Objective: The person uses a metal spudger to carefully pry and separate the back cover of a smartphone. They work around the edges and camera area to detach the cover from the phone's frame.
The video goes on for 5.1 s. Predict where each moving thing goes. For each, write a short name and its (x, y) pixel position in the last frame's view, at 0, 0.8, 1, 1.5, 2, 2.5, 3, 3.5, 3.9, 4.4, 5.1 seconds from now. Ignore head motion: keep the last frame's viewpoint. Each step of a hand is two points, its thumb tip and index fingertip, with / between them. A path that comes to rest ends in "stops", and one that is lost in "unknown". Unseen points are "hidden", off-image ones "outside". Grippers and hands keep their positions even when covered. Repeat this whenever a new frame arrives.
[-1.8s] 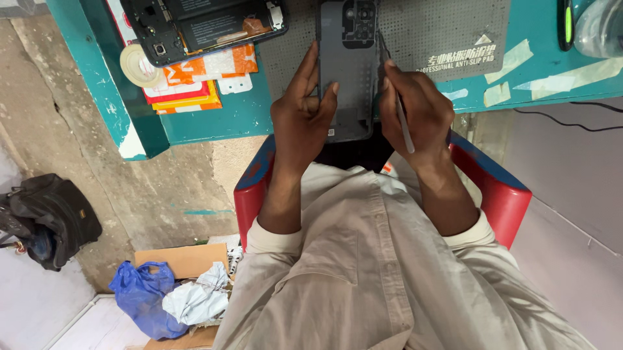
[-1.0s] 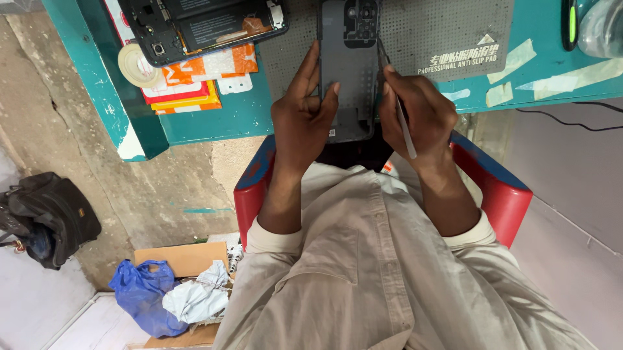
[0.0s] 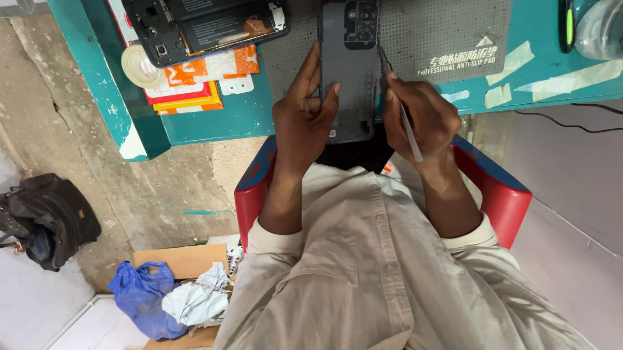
dark gray smartphone back cover: (349, 70) (348, 69) (351, 63) (348, 63) (350, 65) (352, 65) (351, 65) (353, 65) (355, 63) (360, 61) (360, 76)
metal tweezers: (401, 107) (387, 122) (376, 126) (378, 123) (395, 93) (393, 93) (392, 87) (409, 78) (412, 41) (435, 22) (435, 22)
left hand: (336, 90)/(313, 46) (336, 84)/(331, 57) (337, 84)/(335, 62) (330, 83)/(332, 80) (339, 87)/(330, 66) (343, 91)/(328, 55) (343, 91)/(328, 53) (343, 92)/(330, 57) (343, 93)/(327, 59) (344, 87)/(330, 54) (344, 98)/(334, 57)
right hand: (393, 87)/(393, 76) (389, 108)/(385, 106) (378, 107)/(374, 111) (374, 111)/(378, 100) (397, 80)/(401, 66) (395, 82)/(397, 67) (394, 75)/(397, 56) (411, 59)/(417, 41) (438, 42)/(424, 7) (392, 24)/(396, 30) (408, 21)/(425, 38)

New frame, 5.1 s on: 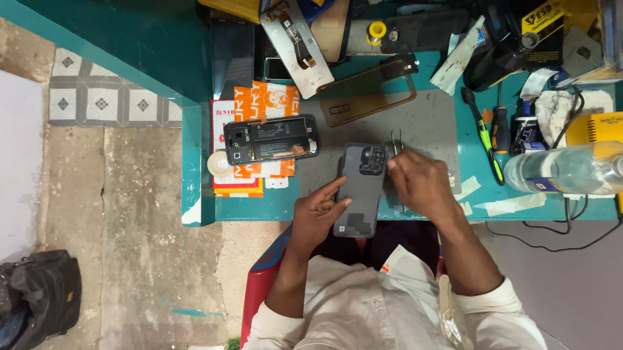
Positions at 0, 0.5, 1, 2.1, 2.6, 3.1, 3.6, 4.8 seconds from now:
dark gray smartphone back cover: (360, 191) (357, 189) (359, 182) (358, 183) (363, 185) (365, 238) (365, 251) (369, 254)
left hand: (349, 203)/(343, 177) (346, 204)/(338, 180) (346, 204)/(338, 179) (348, 205)/(339, 179) (348, 203)/(335, 175) (364, 211)/(363, 207) (354, 221)/(349, 220) (358, 220)/(351, 217)
right hand: (389, 161)/(400, 171) (389, 161)/(394, 156) (379, 169)/(384, 164) (389, 159)/(392, 159) (374, 198)/(372, 190) (377, 237)/(375, 226) (384, 251)/(378, 235) (386, 252)/(389, 244)

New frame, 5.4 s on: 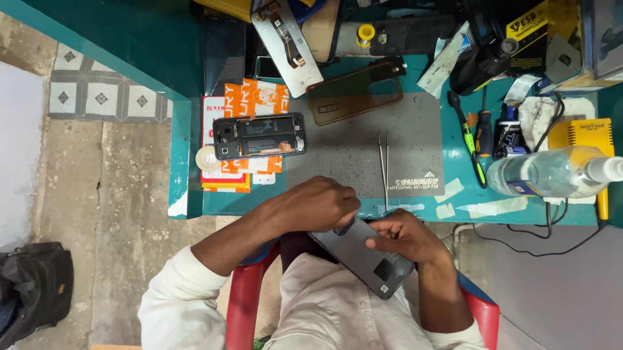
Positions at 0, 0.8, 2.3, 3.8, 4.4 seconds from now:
dark gray smartphone back cover: (358, 248) (355, 187) (346, 182) stops
metal tweezers: (385, 170) (385, 170) (445, 185) (383, 202) (383, 201)
left hand: (350, 216)/(339, 211) (312, 154)/(315, 148) (341, 183)/(337, 156) (350, 192)/(337, 160) (349, 194)/(336, 159)
right hand: (370, 244)/(364, 240) (363, 192)/(360, 182) (427, 184)/(424, 168) (374, 193)/(375, 176) (374, 192)/(375, 178)

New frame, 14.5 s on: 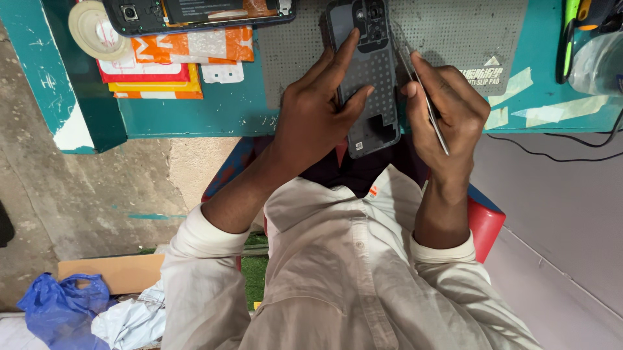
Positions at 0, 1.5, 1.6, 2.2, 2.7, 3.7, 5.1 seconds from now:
dark gray smartphone back cover: (363, 76) (364, 76) (363, 77) (368, 80) (367, 86) (365, 93) (364, 94)
metal tweezers: (422, 91) (426, 97) (427, 103) (419, 113) (432, 112) (433, 110) (423, 101)
left hand: (369, 91)/(354, 30) (369, 90)/(355, 32) (368, 86)/(355, 31) (365, 78)/(362, 64) (350, 68)/(351, 65) (352, 71)/(326, 18) (350, 76)/(327, 21)
right hand: (411, 81)/(419, 55) (416, 85)/(422, 56) (416, 91)/(424, 63) (406, 117)/(413, 86) (424, 118)/(426, 86) (422, 96)/(432, 71) (416, 89)/(423, 65)

